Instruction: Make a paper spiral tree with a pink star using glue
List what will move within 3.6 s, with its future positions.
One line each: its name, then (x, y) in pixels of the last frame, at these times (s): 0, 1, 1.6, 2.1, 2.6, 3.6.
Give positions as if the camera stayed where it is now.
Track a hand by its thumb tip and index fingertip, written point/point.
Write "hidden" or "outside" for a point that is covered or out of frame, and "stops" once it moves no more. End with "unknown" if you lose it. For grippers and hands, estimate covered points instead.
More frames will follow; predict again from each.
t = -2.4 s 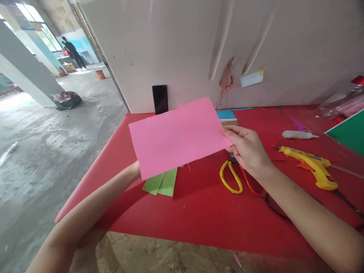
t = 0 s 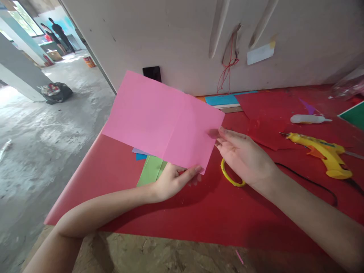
pink paper sheet: (165, 123) (166, 119) (169, 126) (199, 201) (204, 217) (183, 208)
left hand: (208, 167)/(197, 185) (196, 148)/(192, 171) (196, 154)/(195, 170) unknown
right hand: (217, 123)/(215, 132) (185, 160)/(193, 173) (204, 130)/(213, 146) (220, 144)/(237, 154) (196, 158)/(194, 165) (208, 155)/(210, 160)

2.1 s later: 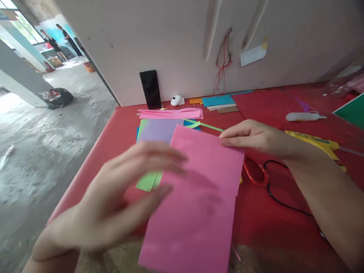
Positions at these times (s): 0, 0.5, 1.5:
pink paper sheet: (195, 199) (201, 215) (180, 206)
right hand: (213, 143)/(231, 152) (193, 158)/(191, 164) (204, 154)/(206, 159)

